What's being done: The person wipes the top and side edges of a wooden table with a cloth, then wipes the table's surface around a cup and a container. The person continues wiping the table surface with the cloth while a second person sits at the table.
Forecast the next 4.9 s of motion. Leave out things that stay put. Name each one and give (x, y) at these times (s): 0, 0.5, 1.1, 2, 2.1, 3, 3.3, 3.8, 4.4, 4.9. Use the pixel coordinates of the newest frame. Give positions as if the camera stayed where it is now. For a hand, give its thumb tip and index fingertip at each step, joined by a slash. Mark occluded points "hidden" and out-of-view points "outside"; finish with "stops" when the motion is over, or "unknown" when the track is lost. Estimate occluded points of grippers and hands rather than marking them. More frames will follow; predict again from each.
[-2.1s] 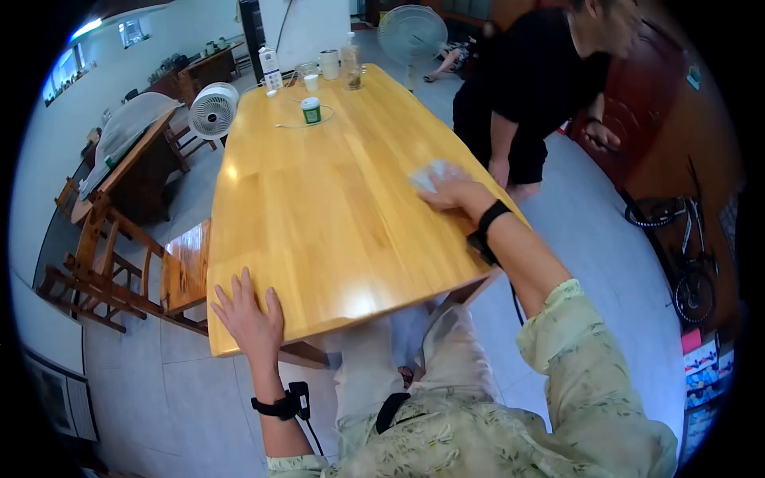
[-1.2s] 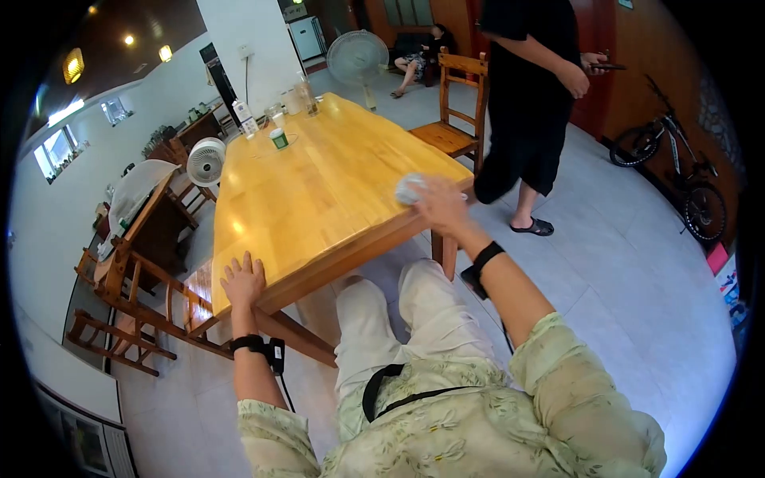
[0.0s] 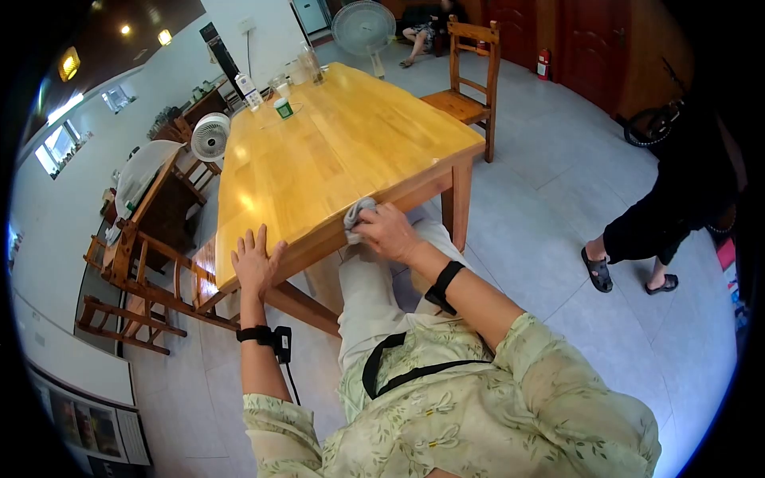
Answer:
gray striped cloth: (360, 219) (459, 174) (342, 233) (296, 264) (293, 264) (206, 299) (225, 268) (318, 201) (336, 189) (337, 191)
left hand: (283, 242)/(262, 224) (283, 241)/(261, 223) (280, 238)/(256, 222) (324, 272)/(309, 255) (318, 255)/(306, 249) (210, 292)/(206, 291) (246, 263)/(240, 262) (348, 213)/(340, 208) (359, 178)/(348, 175) (363, 188)/(352, 165)
right hand: (367, 232)/(357, 227) (451, 174)/(456, 167) (330, 230)/(344, 214) (308, 248)/(301, 249) (309, 249)/(300, 247) (426, 230)/(432, 220) (431, 226)/(434, 225) (398, 211)/(397, 209) (374, 157)/(382, 143) (367, 159)/(365, 133)

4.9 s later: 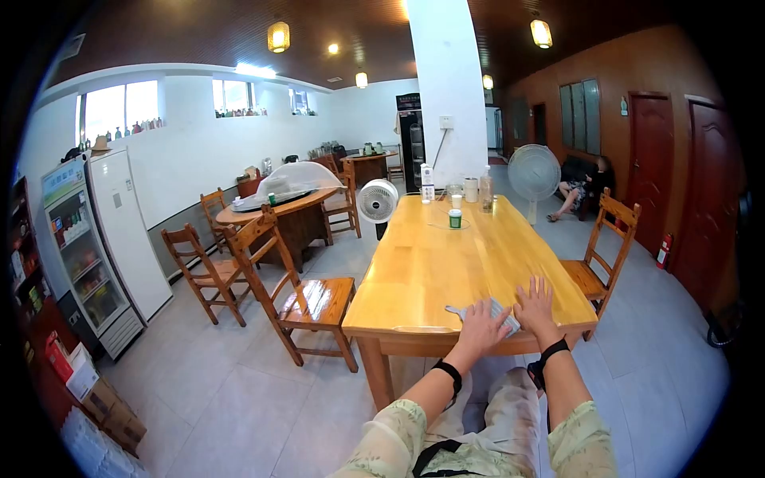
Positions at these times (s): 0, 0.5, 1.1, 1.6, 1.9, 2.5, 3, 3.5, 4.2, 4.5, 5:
gray striped cloth: (488, 317) (401, 321) (380, 315) (469, 322) (475, 327) (384, 325) (386, 320) (487, 324) (484, 325) (418, 325) (377, 315)
left hand: (507, 324)/(507, 303) (415, 333)/(413, 309) (398, 315)/(390, 299) (488, 332)/(491, 309) (481, 337)/(495, 311) (386, 340)/(394, 312) (400, 335)/(395, 307) (505, 337)/(502, 311) (505, 339)/(508, 309) (432, 338)/(429, 309) (391, 315)/(384, 295)

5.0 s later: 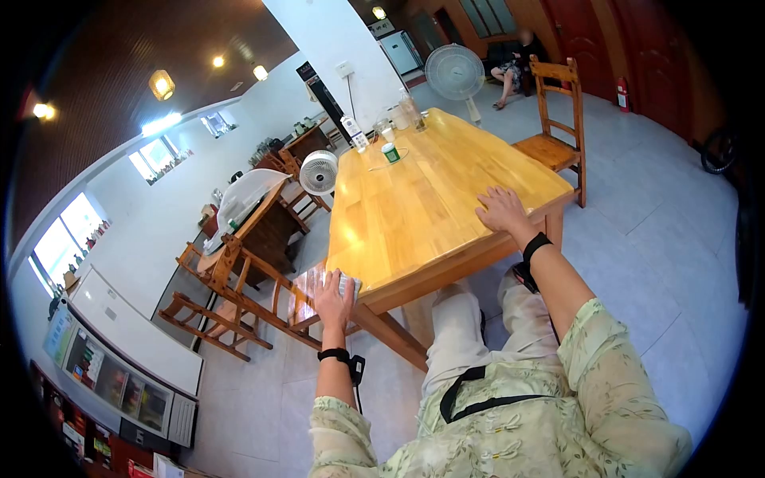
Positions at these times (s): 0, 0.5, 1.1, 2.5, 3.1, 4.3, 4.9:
gray striped cloth: (342, 286) (394, 265) (431, 254) (459, 244) (356, 295) (414, 251) (410, 247)
left hand: (354, 280)/(340, 264) (419, 252)/(408, 237) (445, 246)/(436, 226) (479, 243)/(470, 217) (365, 294)/(355, 274) (372, 244)/(352, 233) (344, 272)/(330, 269)

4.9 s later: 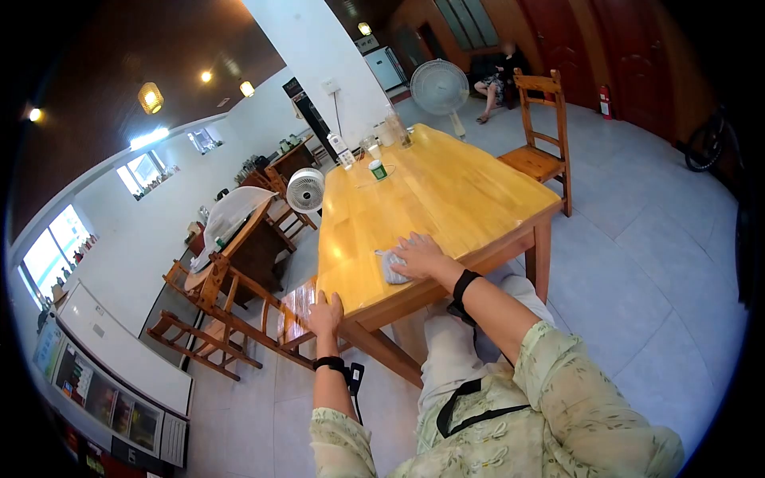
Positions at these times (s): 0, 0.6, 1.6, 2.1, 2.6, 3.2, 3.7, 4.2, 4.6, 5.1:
gray striped cloth: (399, 264) (523, 193) (361, 283) (469, 233) (532, 190) (502, 223) (400, 285) (351, 300) (420, 273) (532, 208)
right hand: (393, 264)/(395, 248) (517, 191)/(526, 179) (353, 297)/(347, 281) (464, 242)/(458, 228) (530, 196)/(535, 179) (486, 250)/(487, 222) (388, 305)/(373, 282) (355, 315)/(333, 297) (434, 278)/(410, 262) (542, 211)/(524, 195)

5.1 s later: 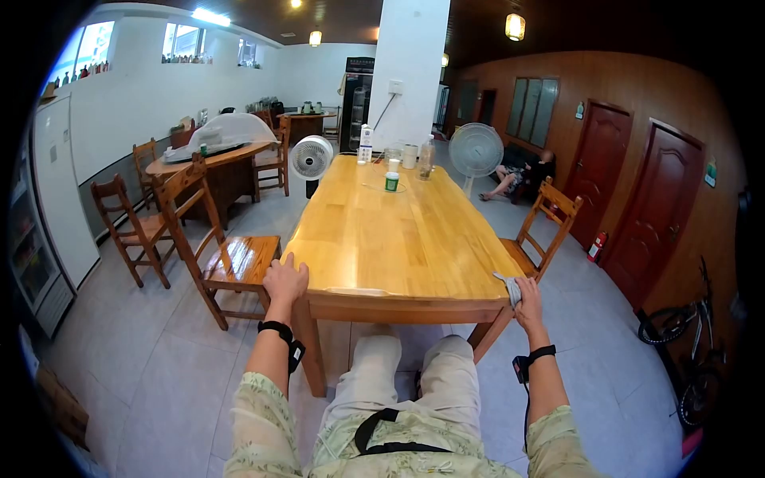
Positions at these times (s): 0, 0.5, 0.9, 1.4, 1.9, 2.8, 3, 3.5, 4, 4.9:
gray striped cloth: (514, 290) (521, 289) (494, 290) (384, 287) (343, 281) (530, 283) (519, 289) (372, 290) (345, 268) (515, 275)
right hand: (522, 297)/(516, 277) (524, 299)/(518, 271) (496, 304)/(494, 274) (378, 299)/(368, 269) (328, 293)/(331, 263) (521, 282)/(527, 274) (512, 290)/(528, 278) (358, 307)/(353, 279) (331, 275)/(332, 257) (509, 273)/(511, 263)

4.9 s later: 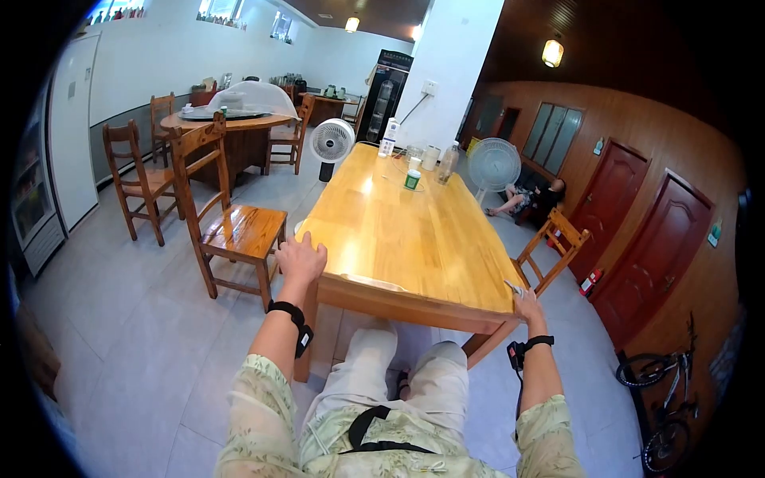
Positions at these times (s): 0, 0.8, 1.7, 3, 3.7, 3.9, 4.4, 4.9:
gray striped cloth: (521, 294) (345, 252) (519, 294) (400, 283) (530, 307) (534, 307) (429, 292) (367, 276)
right hand: (517, 291)/(519, 282) (329, 260)/(330, 240) (515, 294)/(519, 282) (390, 293)/(391, 267) (523, 311)/(534, 298) (527, 309)/(542, 301) (403, 300)/(415, 275) (348, 277)/(358, 263)

